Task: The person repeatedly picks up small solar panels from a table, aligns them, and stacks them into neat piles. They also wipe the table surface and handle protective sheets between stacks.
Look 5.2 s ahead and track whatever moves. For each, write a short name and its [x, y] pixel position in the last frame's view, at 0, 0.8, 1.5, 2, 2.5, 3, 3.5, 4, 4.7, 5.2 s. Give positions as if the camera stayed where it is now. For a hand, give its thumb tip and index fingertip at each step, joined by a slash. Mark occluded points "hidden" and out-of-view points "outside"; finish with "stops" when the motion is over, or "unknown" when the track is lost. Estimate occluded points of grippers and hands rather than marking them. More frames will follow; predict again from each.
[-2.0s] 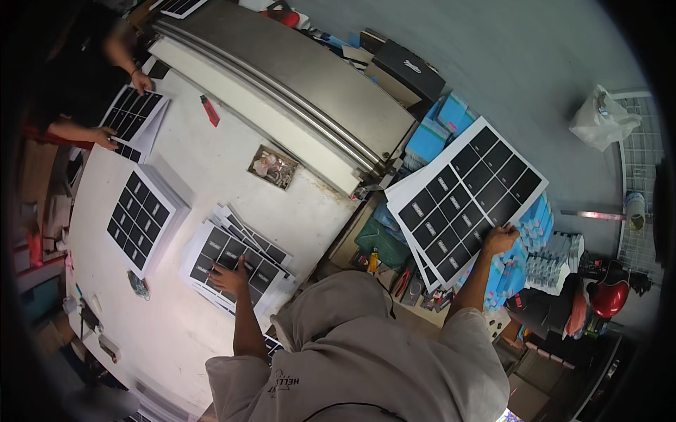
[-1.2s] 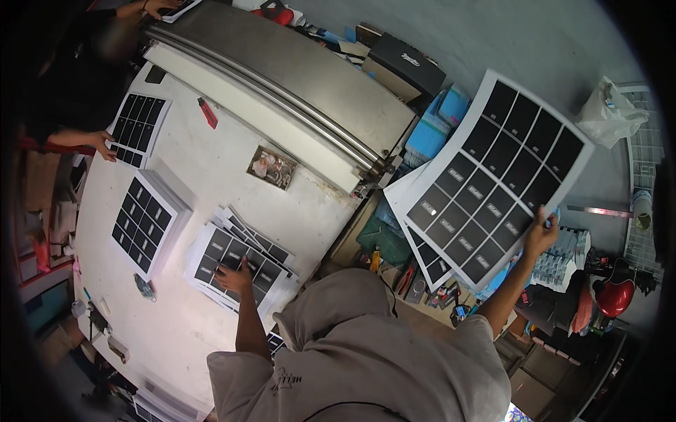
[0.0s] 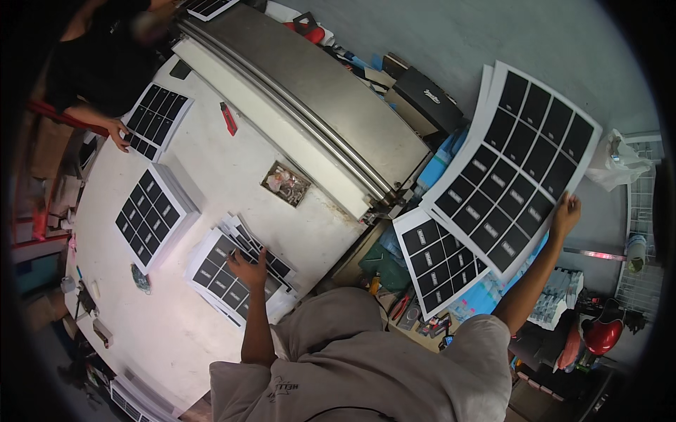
white sheet with black grid print: [481, 111] [444, 104] [395, 99] [322, 102] [235, 189] [182, 323] [224, 284] [225, 282] [225, 282] hidden
white sheet with black grid print: [518, 171] [455, 227] [479, 55] [514, 59] [503, 78] [475, 70] [405, 69] [297, 168] [179, 321] [227, 280]
white sheet with black grid print: [444, 258] [444, 258] [444, 258] [444, 258] [444, 258] [444, 258] [444, 258] [460, 242] [480, 241] [421, 76]
left hand: [264, 251]/[235, 249] [256, 250]/[237, 251] [275, 214]/[255, 210] [295, 159]/[295, 158] [234, 245]/[223, 243] [184, 337]/[173, 331] [231, 279]/[206, 289] [273, 195]/[274, 193] [167, 359]/[148, 348] [228, 293]/[207, 306]
right hand: [566, 191]/[568, 196] [497, 241]/[499, 241] [522, 99]/[508, 120] [558, 121]/[534, 116] [549, 133]/[525, 129] [533, 125]/[529, 117] [453, 89]/[444, 99] [492, 220]/[504, 234] [513, 259]/[525, 271] [478, 96]/[488, 107]

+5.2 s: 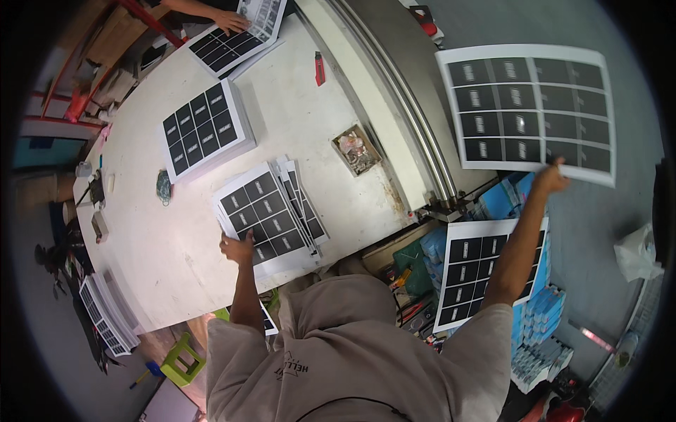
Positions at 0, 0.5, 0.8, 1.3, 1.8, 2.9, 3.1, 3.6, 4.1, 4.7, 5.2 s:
white sheet with black grid print: [261, 216] [281, 225] [281, 225] [281, 225] hidden hidden hidden hidden hidden hidden hidden
white sheet with black grid print: [531, 112] [416, 131] [337, 159] [201, 242] [261, 220] hidden hidden hidden hidden hidden hidden
white sheet with black grid print: [488, 272] [488, 272] [491, 277] [540, 288] [522, 106] [199, 234] [231, 226] [264, 218] [267, 213] [267, 213] hidden
white sheet with black grid print: hidden hidden hidden [447, 270] [447, 270] [496, 283] [539, 273] [494, 102] [388, 138] [174, 230] [267, 212]
white sheet with black grid print: hidden hidden hidden hidden hidden hidden [494, 274] [494, 274] [494, 274] [523, 278] [522, 109]
left hand: [250, 231]/[223, 234] [351, 158]/[349, 161] [274, 180]/[269, 175] [157, 269]/[151, 264] [273, 210]/[239, 209] [144, 279]/[132, 262] [199, 250]/[196, 247] [266, 205]/[244, 199] [334, 167]/[329, 164] [154, 278]/[141, 262] [255, 232]/[229, 239]
right hand: [559, 153]/[562, 168] [525, 248]/[527, 262] [502, 291]/[499, 318] [555, 328]/[551, 338] [551, 146]/[554, 164] [511, 308]/[512, 331] [555, 315]/[553, 323] [518, 140]/[522, 153] [504, 281]/[503, 303] [532, 322]/[534, 333] [541, 152]/[543, 166]

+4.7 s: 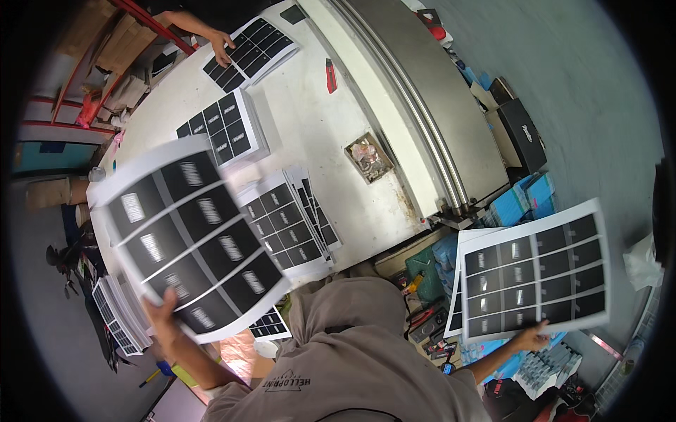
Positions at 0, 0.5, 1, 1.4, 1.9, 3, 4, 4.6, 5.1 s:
white sheet with black grid print: [188, 243] [279, 222] [271, 224] hidden hidden hidden hidden hidden hidden
white sheet with black grid print: [533, 276] [525, 107] [407, 137] [282, 184] [268, 233] [239, 227] hidden hidden hidden
white sheet with black grid print: hidden [503, 275] [503, 275] [501, 274] [583, 203] [330, 182] [275, 223] [276, 216] [276, 216]
white sheet with black grid print: hidden hidden hidden hidden [495, 277] [505, 274] [501, 109] [375, 160] [186, 240]
left hand: [171, 290]/[157, 275] [268, 241]/[242, 249] [354, 165]/[348, 161] [219, 230]/[208, 219] [257, 249]/[247, 247] [283, 215]/[276, 213] [294, 210]/[271, 207] [313, 194]/[311, 195] [173, 289]/[170, 282]
right hand: [544, 320]/[546, 331] [546, 149]/[549, 163] [522, 261]/[521, 284] [511, 295]/[510, 319] [588, 255]/[582, 270] [515, 289]/[514, 315] [528, 143]/[533, 155] [513, 284]/[513, 310] [516, 296]/[517, 315]

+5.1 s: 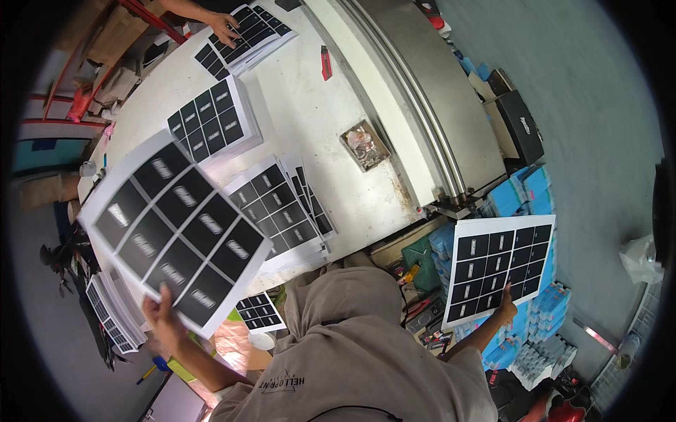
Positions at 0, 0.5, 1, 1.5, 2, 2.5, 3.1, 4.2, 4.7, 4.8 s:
white sheet with black grid print: [177, 232] [271, 212] [271, 212] [271, 212] hidden hidden hidden hidden hidden hidden
white sheet with black grid print: [500, 269] [510, 267] [569, 151] [432, 115] [325, 164] [261, 219] [266, 212] hidden hidden hidden
white sheet with black grid print: hidden hidden [500, 254] [500, 254] [491, 280] [586, 194] [435, 106] [260, 218] [268, 215] [268, 215]
white sheet with black grid print: hidden hidden hidden [506, 255] [506, 255] [506, 255] [506, 255] [579, 229] [473, 108] [444, 111]
left hand: [166, 283]/[163, 276] [260, 232]/[239, 240] [289, 204]/[253, 194] [359, 140]/[356, 138] [235, 194]/[230, 186] [238, 231]/[230, 239] [343, 161]/[334, 157] [247, 242]/[242, 239] [323, 175]/[307, 169] [347, 163]/[337, 158]
right hand: [511, 287]/[512, 306] [533, 299]/[535, 305] [585, 209]/[584, 221] [511, 204]/[523, 213] [498, 303]/[501, 326] [583, 246]/[577, 250] [501, 177]/[497, 183] [584, 280]/[578, 287] [493, 143]/[491, 146] [494, 168]/[498, 171]

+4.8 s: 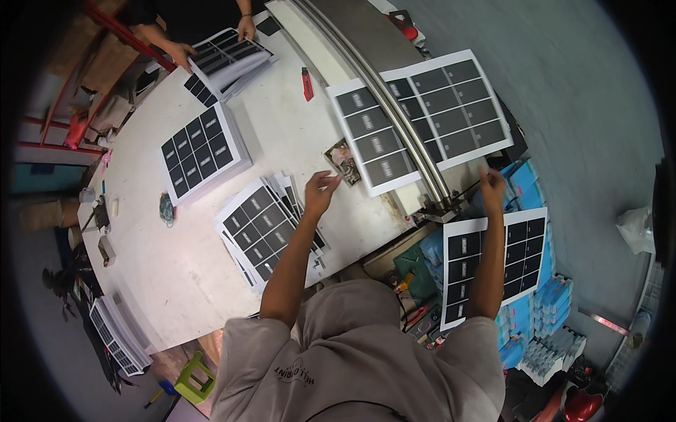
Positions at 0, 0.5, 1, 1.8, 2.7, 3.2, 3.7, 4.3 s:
white sheet with black grid print: [420, 119] [322, 172] [242, 241] [255, 230] [285, 218] [285, 218] hidden hidden
white sheet with black grid print: [494, 266] [494, 266] [505, 267] [577, 210] [367, 152] [190, 247] [263, 223] [251, 228]
white sheet with black grid print: hidden hidden hidden [490, 272] [490, 272] [511, 272] [530, 111] [382, 137]
left hand: [337, 179]/[327, 175] [260, 215]/[256, 212] [225, 268]/[213, 262] [275, 221]/[256, 220] [312, 187]/[305, 188] [170, 288]/[159, 275] [254, 243]/[232, 250] [326, 170]/[323, 168]
right hand: [483, 172]/[488, 175] [505, 280]/[505, 308] [515, 301]/[509, 307] [591, 266]/[589, 276] [506, 285]/[510, 312] [525, 301]/[529, 313] [537, 152]/[537, 158] [514, 260]/[519, 280]

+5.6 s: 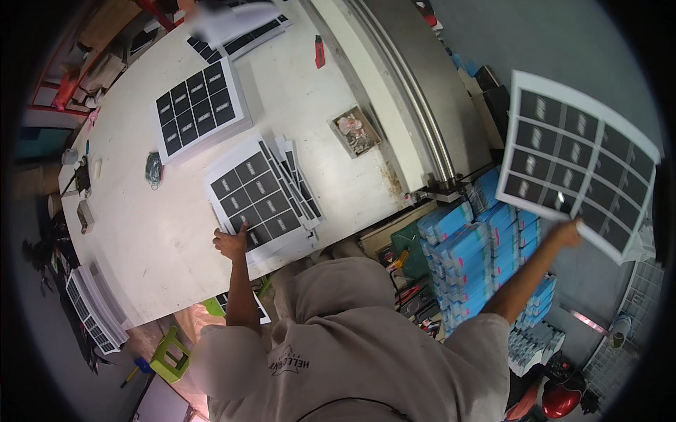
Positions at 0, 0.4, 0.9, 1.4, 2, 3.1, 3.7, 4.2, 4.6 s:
white sheet with black grid print: [579, 164] [469, 95] [359, 125] [194, 216] [254, 203] [257, 201] [257, 201] [253, 208] [226, 227]
loose stack of printed sheets: [264, 200] [264, 200] [264, 200] [264, 200] [264, 200] [264, 200] [264, 200] [248, 211] [222, 226]
left hand: [246, 224]/[217, 231] [321, 164]/[302, 153] [300, 161]/[299, 159] [188, 281]/[181, 264] [255, 228]/[224, 224] [245, 248]/[219, 254] [222, 263]/[222, 263] [230, 223]/[220, 233] [208, 234]/[198, 230]
right hand: [576, 215]/[571, 225] [488, 130]/[487, 134] [485, 228]/[487, 225] [400, 185]/[405, 176] [262, 206]/[267, 175] [283, 222]/[286, 193] [287, 179]/[318, 174] [274, 196]/[281, 190] [249, 231]/[252, 216]

